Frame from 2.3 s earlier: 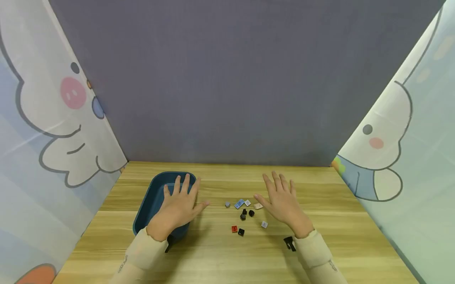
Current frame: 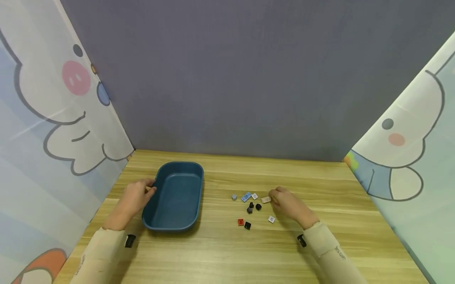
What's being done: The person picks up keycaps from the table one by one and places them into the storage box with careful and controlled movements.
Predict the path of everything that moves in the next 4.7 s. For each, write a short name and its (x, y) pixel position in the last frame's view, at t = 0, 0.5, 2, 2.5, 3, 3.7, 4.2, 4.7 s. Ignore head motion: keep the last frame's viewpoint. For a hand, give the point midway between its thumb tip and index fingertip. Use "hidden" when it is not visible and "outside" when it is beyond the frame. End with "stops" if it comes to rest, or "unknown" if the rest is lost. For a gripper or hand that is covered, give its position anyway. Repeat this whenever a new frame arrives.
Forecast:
long beige keycap: (266, 200) (265, 200) (248, 183) (218, 174) (183, 179) (180, 197) stops
right hand: (272, 203) (270, 204) (252, 190) (221, 179) (183, 184) (176, 195) (179, 192) (205, 184)

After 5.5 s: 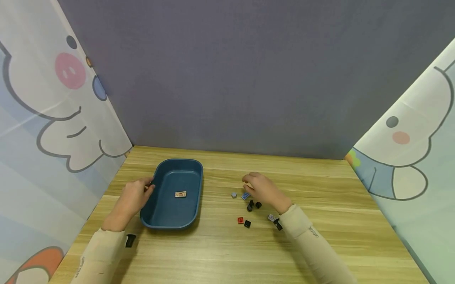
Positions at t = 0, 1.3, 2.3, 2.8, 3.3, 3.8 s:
long blue keycap: (246, 196) (246, 195) (234, 183) (208, 175) (183, 176) (176, 179)
right hand: (242, 188) (248, 196) (238, 187) (210, 180) (184, 182) (177, 184)

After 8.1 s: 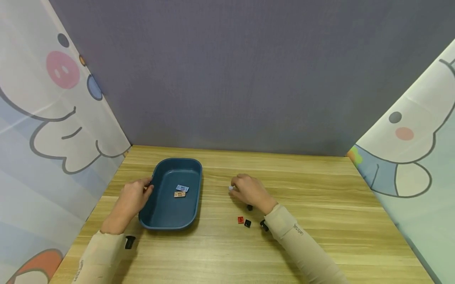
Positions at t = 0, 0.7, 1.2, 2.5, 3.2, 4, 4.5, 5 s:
small gray keycap: (231, 188) (196, 179) (176, 190) (183, 201) stops
small white keycap: hidden (256, 192) (256, 192) (256, 192) (256, 192) (257, 191) (257, 190) (248, 184)
right hand: (230, 193) (193, 183) (174, 194) (219, 182) (257, 188) (257, 197) (257, 195) (248, 189)

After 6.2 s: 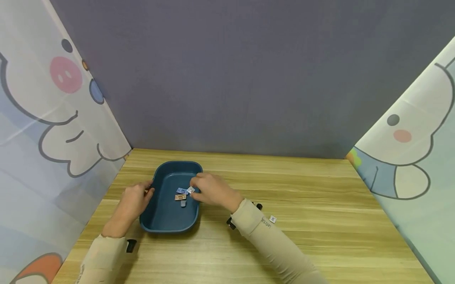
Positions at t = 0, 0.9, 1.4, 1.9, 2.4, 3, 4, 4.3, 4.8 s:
small white keycap: (191, 189) (190, 205) stops
small black keycap: (259, 206) (259, 206) (259, 206) (259, 206) (259, 206) (259, 206) (256, 199) (241, 192) (209, 175)
right hand: (188, 195) (211, 193) (238, 195) (255, 204) (259, 211) (259, 211) (255, 204) (241, 196) (206, 179)

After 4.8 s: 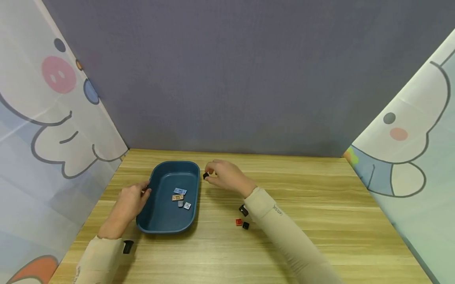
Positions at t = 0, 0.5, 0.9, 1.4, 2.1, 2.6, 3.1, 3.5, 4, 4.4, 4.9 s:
small black keycap: (205, 175) (182, 170) (179, 185) stops
small white keycap: (270, 218) (270, 218) (270, 218) (270, 218) (270, 218) (270, 218) (270, 218) (270, 218) (270, 218) (269, 215) (251, 195)
right hand: (203, 179) (177, 174) (175, 173) (188, 175) (221, 188) (251, 200) (272, 219) (274, 225) (274, 226) (273, 223) (253, 201)

